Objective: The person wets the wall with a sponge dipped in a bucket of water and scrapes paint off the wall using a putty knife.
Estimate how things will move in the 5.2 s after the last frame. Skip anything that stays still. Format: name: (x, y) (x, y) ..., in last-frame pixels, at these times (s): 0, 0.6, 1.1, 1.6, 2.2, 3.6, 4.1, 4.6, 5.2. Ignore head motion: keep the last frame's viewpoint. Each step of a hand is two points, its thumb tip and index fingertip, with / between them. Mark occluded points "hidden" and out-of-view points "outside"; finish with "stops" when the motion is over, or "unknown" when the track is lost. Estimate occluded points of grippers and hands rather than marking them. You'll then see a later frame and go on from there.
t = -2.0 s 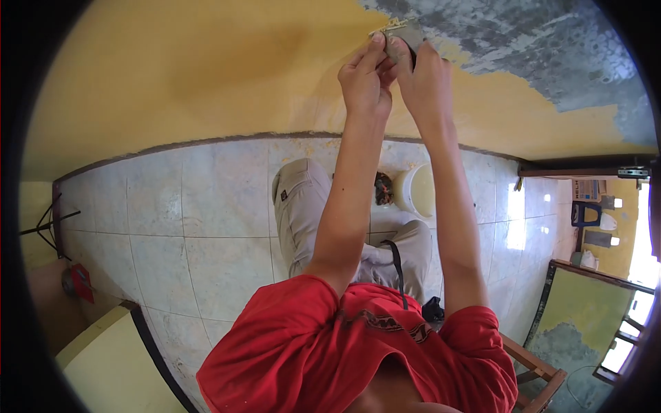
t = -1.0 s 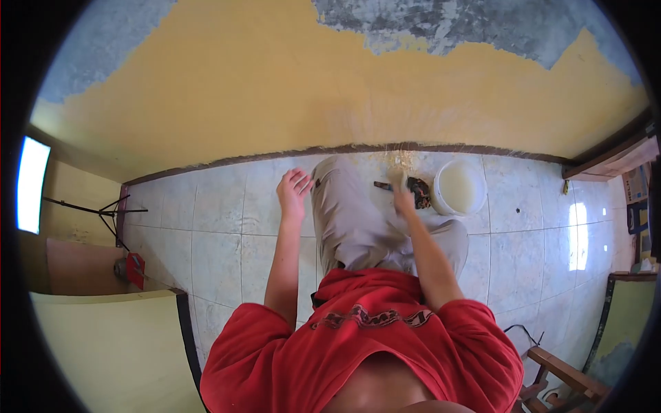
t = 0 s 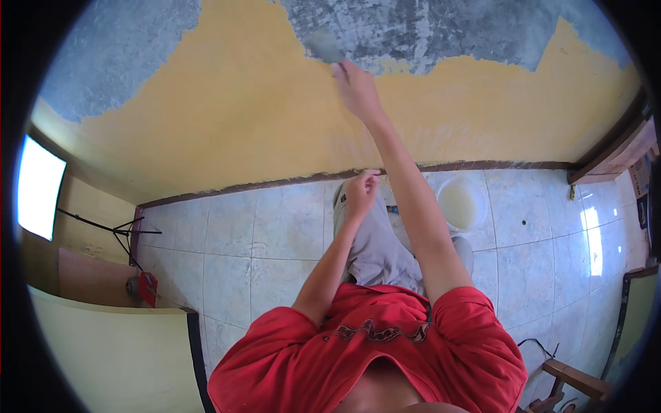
wide putty knife with wooden handle: (330, 52) (399, 220) (407, 166) (369, 72) (370, 76) (365, 74) (358, 71) (355, 70) (353, 137)
left hand: (372, 173)/(375, 169) (374, 180)/(377, 178) (371, 150)/(376, 149) (366, 82)/(376, 77) (360, 83)/(366, 85) (359, 82)/(365, 80) (353, 79)/(360, 77) (351, 79)/(358, 79) (330, 144)/(343, 149)
right hand: (334, 70)/(339, 79) (398, 225)/(397, 235) (410, 170)/(409, 172) (371, 77)/(384, 77) (369, 79)/(383, 84) (353, 76)/(371, 78) (353, 74)/(373, 76) (345, 74)/(366, 76) (354, 143)/(359, 157)

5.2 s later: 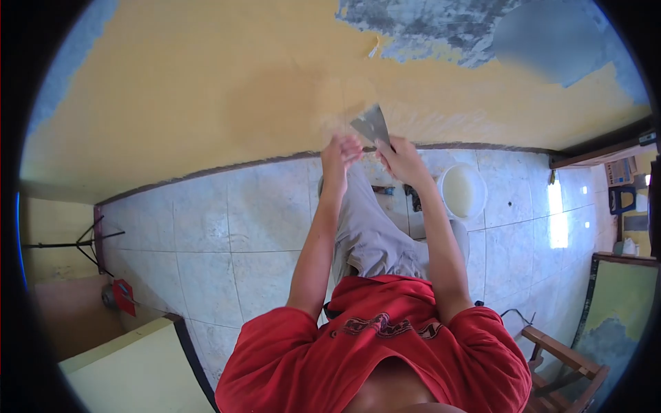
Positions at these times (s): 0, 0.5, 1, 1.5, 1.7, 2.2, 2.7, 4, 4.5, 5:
wide putty knife with wooden handle: (376, 130) (413, 215) (405, 222) (418, 173) (446, 101) (407, 41) (396, 37) (388, 35) (382, 34) (408, 136)
left hand: (338, 133)/(352, 138) (331, 160)/(341, 159) (334, 187)/(356, 179) (431, 102)/(434, 110) (377, 79)/(388, 83) (396, 47)/(412, 51) (389, 44)/(405, 42) (382, 43)/(391, 39) (372, 44)/(383, 39) (394, 106)/(383, 110)
right hand: (377, 139)/(381, 155) (410, 208)/(406, 205) (405, 220)/(400, 229) (420, 177)/(416, 178) (444, 113)/(439, 104) (416, 54)/(431, 55) (402, 47)/(419, 48) (394, 46)/(414, 43) (390, 42)/(407, 43) (412, 142)/(408, 155)

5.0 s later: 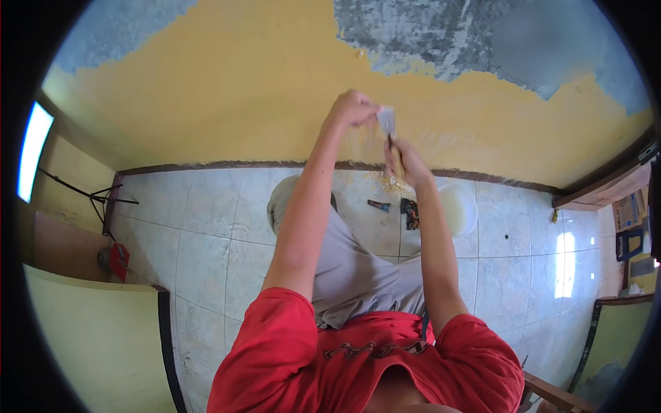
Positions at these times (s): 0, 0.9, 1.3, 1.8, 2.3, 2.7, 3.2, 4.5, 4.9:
wide putty knife with wooden handle: (388, 132) (392, 212) (410, 226) (404, 221) (387, 166) (337, 44) (337, 60) hidden (427, 84)
left hand: (380, 109)/(373, 115) (381, 148)/(375, 144) (377, 177)/(374, 169) (286, 153)/(288, 135) outside outside outside unknown
right hand: (392, 138)/(388, 149) (388, 222)/(387, 229) (411, 233)/(407, 235) (405, 226)/(397, 235) (393, 172)/(389, 194) (339, 55)/(341, 74) (339, 71)/(344, 90) unknown

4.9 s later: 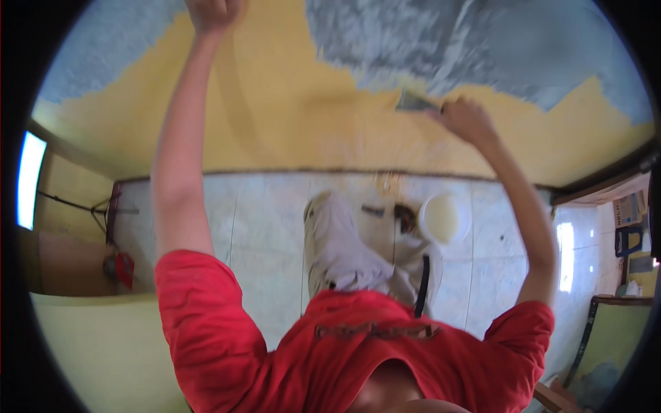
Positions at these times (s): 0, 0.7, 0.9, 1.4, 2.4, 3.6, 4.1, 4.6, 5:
wide putty knife with wooden handle: (419, 103) (397, 213) (396, 224) (394, 221) (386, 244) (382, 233) (392, 209) (391, 130) (357, 186)
left hand: outside (339, 118)/(335, 121) (349, 182)/(348, 178) (343, 199)/(341, 190) (342, 199)/(341, 194) (338, 199)/(336, 193) (336, 197)/(335, 191) (339, 192)/(339, 189) (354, 204)/(357, 197)
right hand: (428, 113)/(450, 119) (394, 226)/(395, 231) (392, 233)/(395, 244) (387, 233)/(391, 241) (378, 249)/(384, 251) (383, 242)/(383, 244) (392, 215)/(388, 215) (390, 132)/(391, 141) (385, 193)/(388, 187)

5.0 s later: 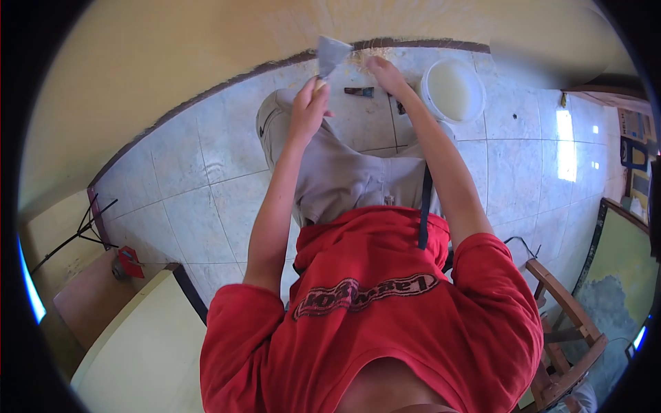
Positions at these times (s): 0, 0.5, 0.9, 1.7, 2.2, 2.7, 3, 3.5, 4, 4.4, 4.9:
wide putty knife with wooden handle: (327, 64) (264, 90) (283, 78) (281, 76) (279, 78) (276, 78) (272, 82) (259, 89) (262, 84) (255, 82) (265, 83)
dark sponge with orange patches: (399, 104) (394, 79) (455, 78) (460, 78) (464, 80) (474, 79) (472, 35) hidden hidden outside outside
left hand: (328, 88)/(331, 78) (276, 112)/(274, 98) (292, 99)/(294, 88) (291, 99)/(293, 86) (288, 100)/(291, 88) (284, 103)/(283, 90) (280, 108)/(280, 94) (269, 111)/(269, 97) (269, 107)/(273, 93) (268, 101)/(271, 90) (274, 101)/(278, 89)
right hand: (369, 68)/(371, 61) (398, 76)/(394, 76) (443, 69)/(453, 69) (453, 71)/(459, 70) (457, 77)/(465, 76) (463, 72)/(472, 73) (472, 23)/(471, 15) unknown

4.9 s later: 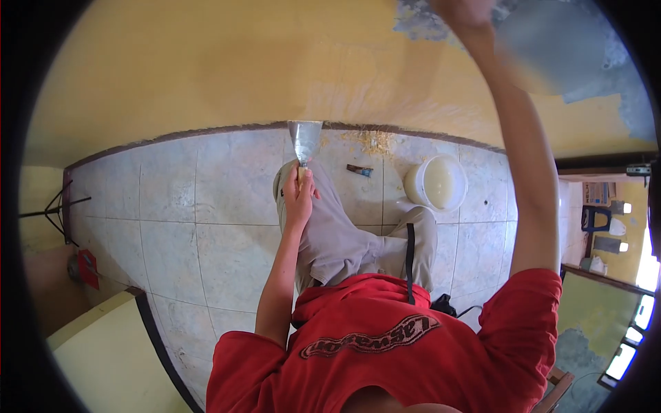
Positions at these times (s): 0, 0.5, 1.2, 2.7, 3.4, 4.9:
wide putty knife with wooden handle: (304, 151) (317, 144) (309, 147) (312, 151) (303, 152) (305, 146)
dark sponge with orange patches: (381, 13) outside (490, 64) (480, 59) outside (365, 24)
left hand: (309, 171)/(312, 160) (322, 167)/(324, 157) (315, 171)/(317, 160) (318, 177)/(319, 163) (308, 177)/(308, 164) (311, 170)/(312, 160)
right hand: outside (364, 2)/outside (492, 67)/(492, 61) (463, 70)/(461, 62) outside (340, 42)/(341, 39)

